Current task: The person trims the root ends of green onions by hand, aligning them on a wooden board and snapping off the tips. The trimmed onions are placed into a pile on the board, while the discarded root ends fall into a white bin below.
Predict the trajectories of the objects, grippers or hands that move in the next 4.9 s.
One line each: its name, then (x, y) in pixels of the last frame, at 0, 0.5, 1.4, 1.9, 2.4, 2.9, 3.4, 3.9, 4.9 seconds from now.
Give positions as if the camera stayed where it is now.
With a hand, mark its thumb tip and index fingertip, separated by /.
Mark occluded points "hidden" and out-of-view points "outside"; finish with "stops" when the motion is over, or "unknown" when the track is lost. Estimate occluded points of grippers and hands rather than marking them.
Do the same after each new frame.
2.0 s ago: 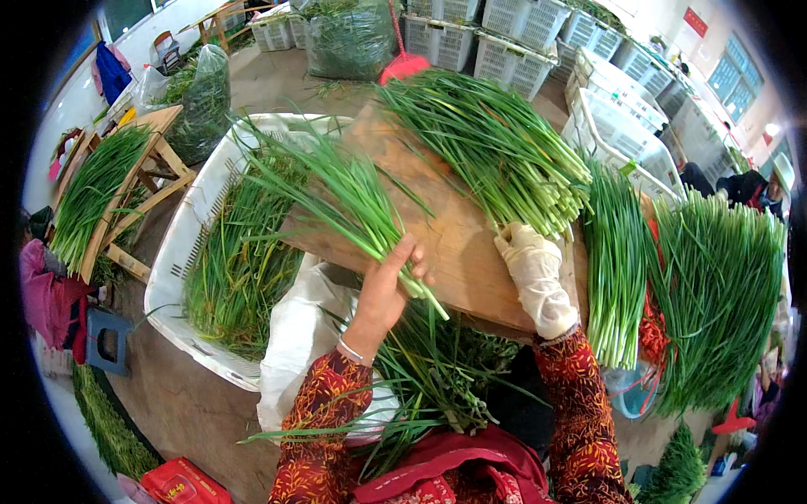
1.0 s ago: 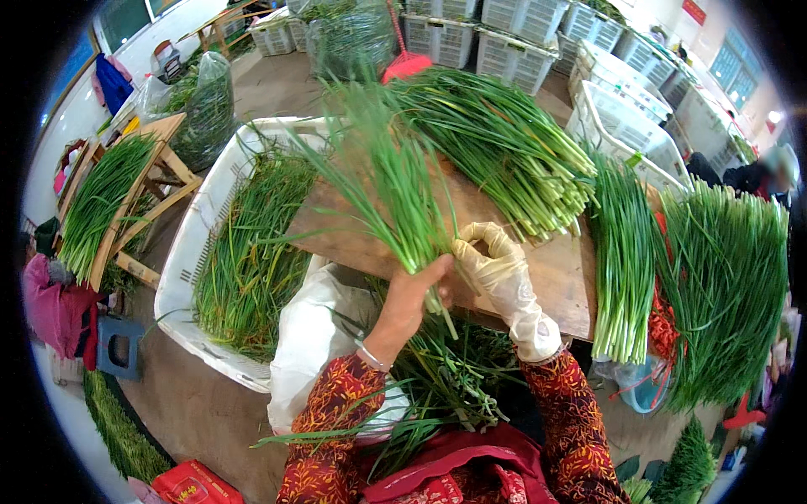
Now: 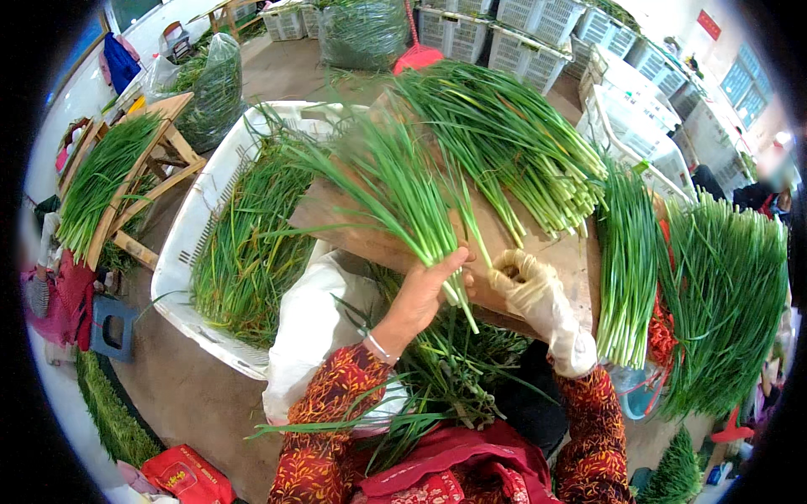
bunch of green onions: (410, 208) (378, 200) (408, 206) (396, 195) (378, 200) (391, 203) (393, 202) (386, 199) (338, 208)
left hand: (459, 252)/(464, 248) (425, 230)/(433, 222) (461, 251)/(459, 250) (450, 246)/(461, 243) (431, 233)/(433, 225) (450, 243)/(444, 227) (449, 245)/(447, 230) (437, 241)/(437, 224) (389, 214)/(398, 202)
right hand: (492, 275)/(497, 272) (507, 252)/(514, 242) (463, 277)/(470, 274) (481, 281)/(486, 273) (515, 219)/(523, 220) (463, 294)/(478, 280) (480, 240)/(479, 234) (484, 266)/(492, 243) (513, 260)/(517, 246)

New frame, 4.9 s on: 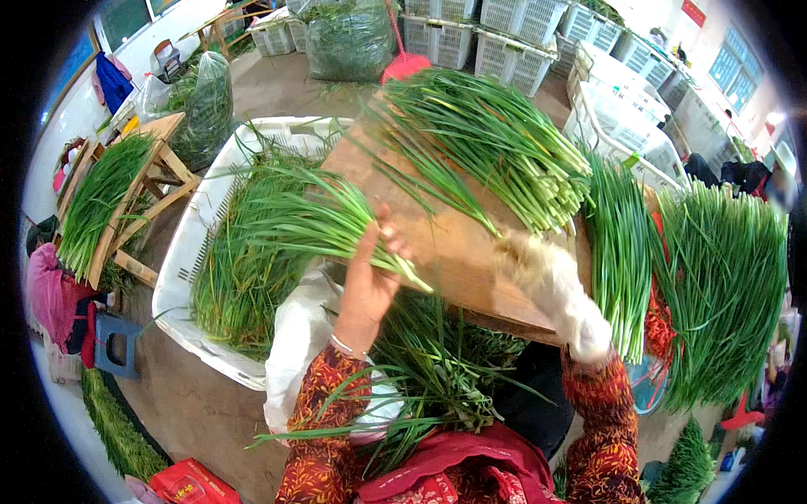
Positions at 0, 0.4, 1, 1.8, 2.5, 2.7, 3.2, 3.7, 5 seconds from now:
bunch of green onions: (325, 220) (372, 215) (373, 217) (385, 211) (276, 228) (272, 231) (307, 236) (275, 279) (426, 265)
single green onion stalk: (451, 189) (438, 196) (414, 225) hidden hidden hidden hidden hidden hidden
left hand: (374, 225)/(383, 212) (438, 255)/(445, 245) (426, 246)/(432, 249) (436, 255)/(438, 245) (310, 252)/(317, 202) (337, 236)/(329, 201) (420, 243)/(406, 213) (399, 258)/(394, 228) (506, 300)/(512, 276)
right hand: (500, 263)/(504, 249) (477, 235)/(484, 231) (469, 283)/(472, 281) (450, 284)/(464, 284) (486, 262)/(486, 251) (432, 208)/(435, 196) (451, 289)/(464, 263) (517, 260)/(518, 261) (519, 302)/(522, 297)

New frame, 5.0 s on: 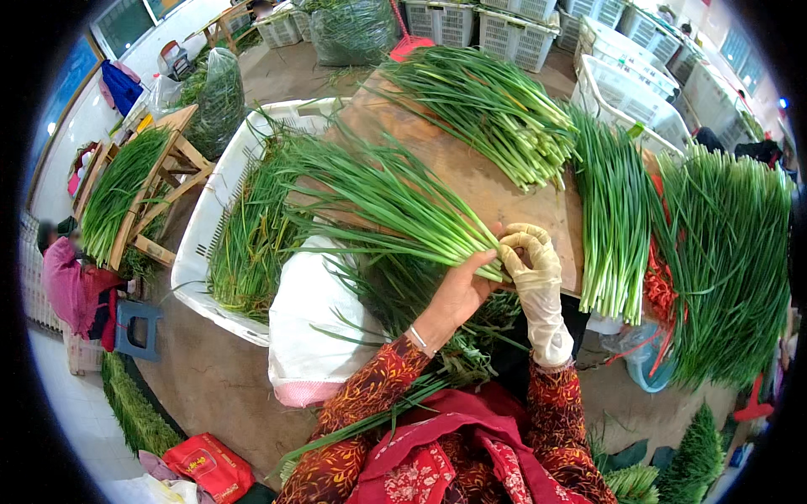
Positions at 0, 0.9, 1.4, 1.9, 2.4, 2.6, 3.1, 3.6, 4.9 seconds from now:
bunch of green onions: (414, 217) (406, 233) (407, 232) (403, 227) (422, 240) (430, 241) (503, 259) (644, 240) (639, 240)
left hand: (490, 249)/(499, 228) (485, 273)/(488, 261) (488, 277)/(483, 263) (481, 266)/(483, 250) (492, 284)/(498, 266) (512, 292)/(516, 277) (552, 371)/(553, 354) (644, 165)/(641, 167) (558, 244)/(573, 211)
right hand: (505, 251)/(507, 246) (486, 245)/(480, 219) (471, 239)/(468, 226) (531, 258)/(526, 243) (515, 253)/(516, 225) (537, 287)/(547, 264) (524, 383)/(511, 363) (607, 331)/(595, 332) (473, 337)/(495, 315)

